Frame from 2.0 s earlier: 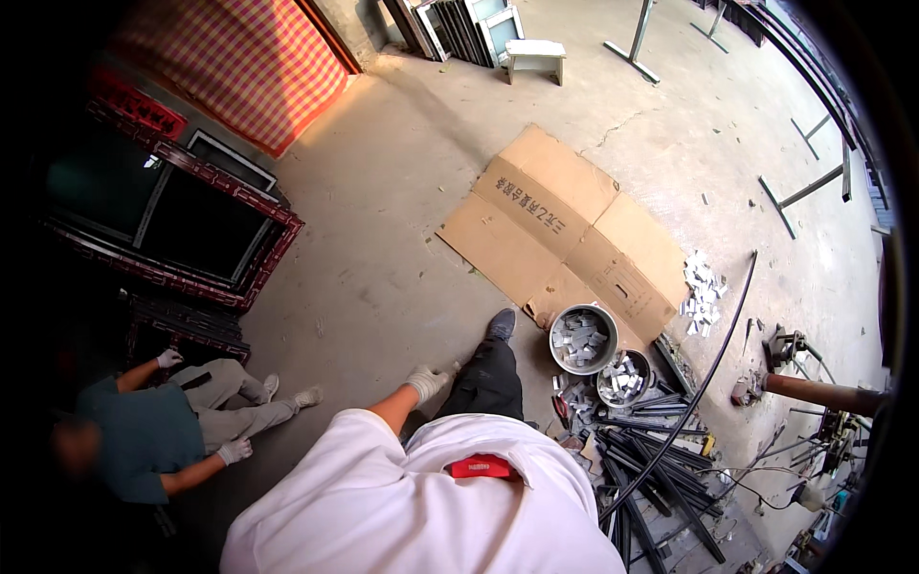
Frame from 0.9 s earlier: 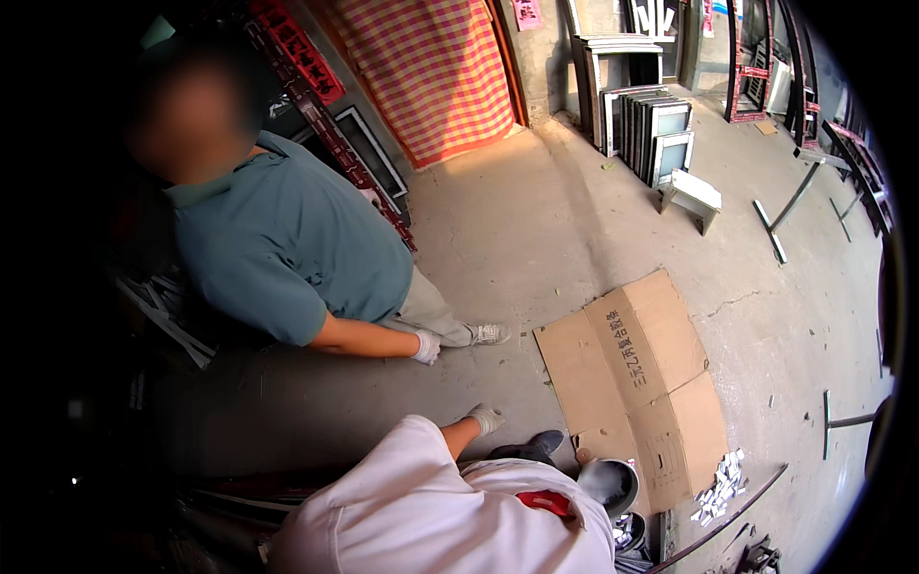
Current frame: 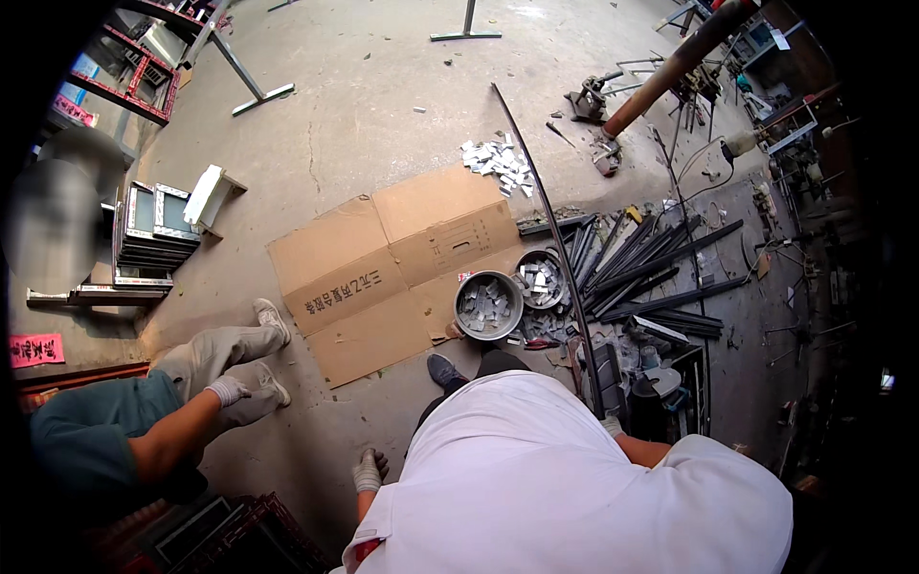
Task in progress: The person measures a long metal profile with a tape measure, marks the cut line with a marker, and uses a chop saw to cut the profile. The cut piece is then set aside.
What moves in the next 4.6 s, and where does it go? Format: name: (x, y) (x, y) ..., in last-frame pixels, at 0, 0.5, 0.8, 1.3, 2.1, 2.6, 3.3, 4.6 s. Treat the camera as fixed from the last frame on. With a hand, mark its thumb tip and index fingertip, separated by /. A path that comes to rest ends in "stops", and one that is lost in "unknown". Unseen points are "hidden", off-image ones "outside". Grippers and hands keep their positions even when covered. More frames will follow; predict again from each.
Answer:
long black metal profile with red film: (573, 290) (553, 315) (548, 315) (522, 296) (453, 264) (492, 170) (514, 100) (613, 27)
left hand: (369, 448)/(373, 449) (345, 421)/(345, 423) (333, 384)/(334, 387) (329, 175)/(329, 182) (315, 114)/(314, 121) (344, 102)/(343, 109) (376, 72)/(373, 78) outside
right hand: (582, 415)/(589, 421) (564, 424)/(565, 434) (554, 441)/(558, 447) (533, 444)/(534, 452) (413, 388)/(422, 403) (478, 230)/(485, 243) (501, 140)/(507, 155) (609, 35)/(612, 46)

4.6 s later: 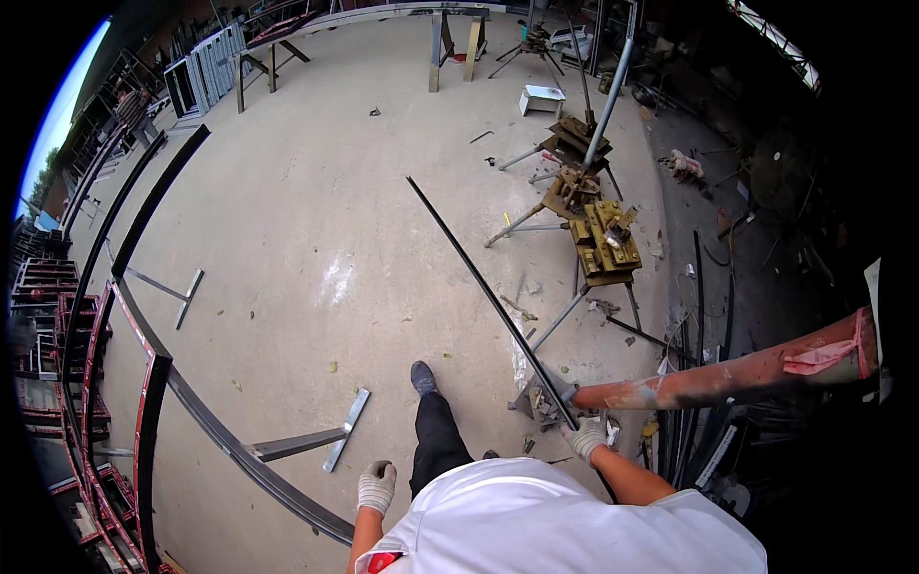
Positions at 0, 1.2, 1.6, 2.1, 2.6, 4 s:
long black metal profile with red film: (523, 344) (500, 144) (488, 127) (500, 99) (528, 85) (541, 73)
left hand: (392, 467)/(391, 465) (353, 213)/(356, 220) (356, 141)/(357, 146) (402, 77)/(401, 81) (435, 69)/(433, 72) (568, 65)/(568, 68)
right hand: (562, 429)/(571, 427) (509, 178)/(516, 186) (484, 150)/(491, 161) (486, 108)/(488, 118) (510, 87)/(510, 93) (539, 69)/(540, 75)

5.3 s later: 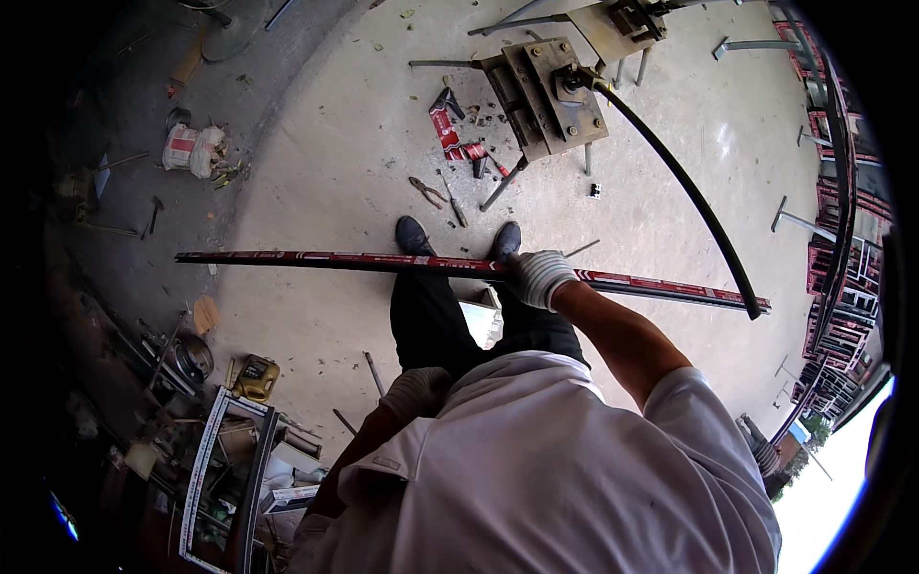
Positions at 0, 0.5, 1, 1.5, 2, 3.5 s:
long black metal profile with red film: (488, 268) (450, 227) (445, 202) (360, 233) (346, 248) (351, 256)
left hand: (449, 383)/(446, 378) (429, 236)/(429, 217) (354, 218)/(352, 210) (342, 242)/(337, 233) (338, 256)/(335, 250) (353, 262)/(348, 258)
right hand: (507, 279)/(512, 263) (467, 232)/(471, 222) (546, 201)/(549, 196) (538, 192)/(542, 187) (502, 190)/(505, 184) (505, 201)/(504, 194)

